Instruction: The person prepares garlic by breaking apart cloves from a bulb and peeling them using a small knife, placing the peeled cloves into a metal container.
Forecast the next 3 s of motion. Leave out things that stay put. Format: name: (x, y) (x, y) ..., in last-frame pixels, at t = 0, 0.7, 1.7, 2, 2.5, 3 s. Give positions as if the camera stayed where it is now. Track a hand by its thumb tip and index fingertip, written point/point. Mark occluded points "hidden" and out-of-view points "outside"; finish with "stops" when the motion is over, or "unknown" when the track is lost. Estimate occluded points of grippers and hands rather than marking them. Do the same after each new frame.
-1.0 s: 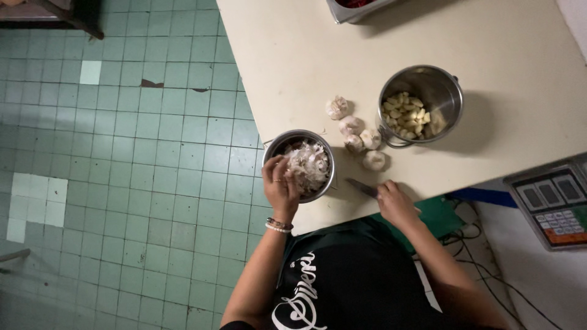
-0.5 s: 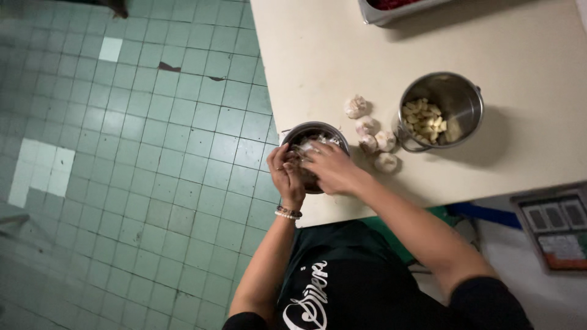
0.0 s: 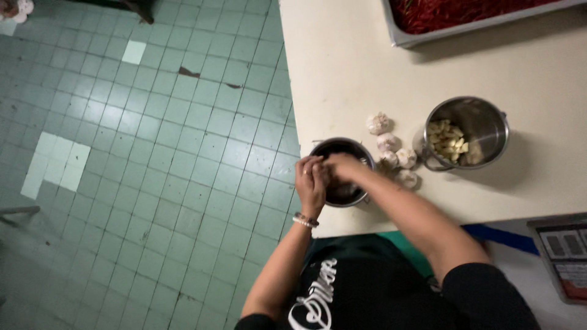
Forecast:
left hand: (316, 166)/(320, 159) (327, 185)/(331, 178) (350, 190)/(365, 181) (341, 178)/(345, 174) (344, 162)/(343, 166) (343, 176)/(345, 172)
right hand: (332, 181)/(328, 173) (350, 171)/(335, 159) (395, 199)/(392, 194) (360, 200)/(350, 195) (349, 202)/(349, 200) (341, 205)/(347, 201)

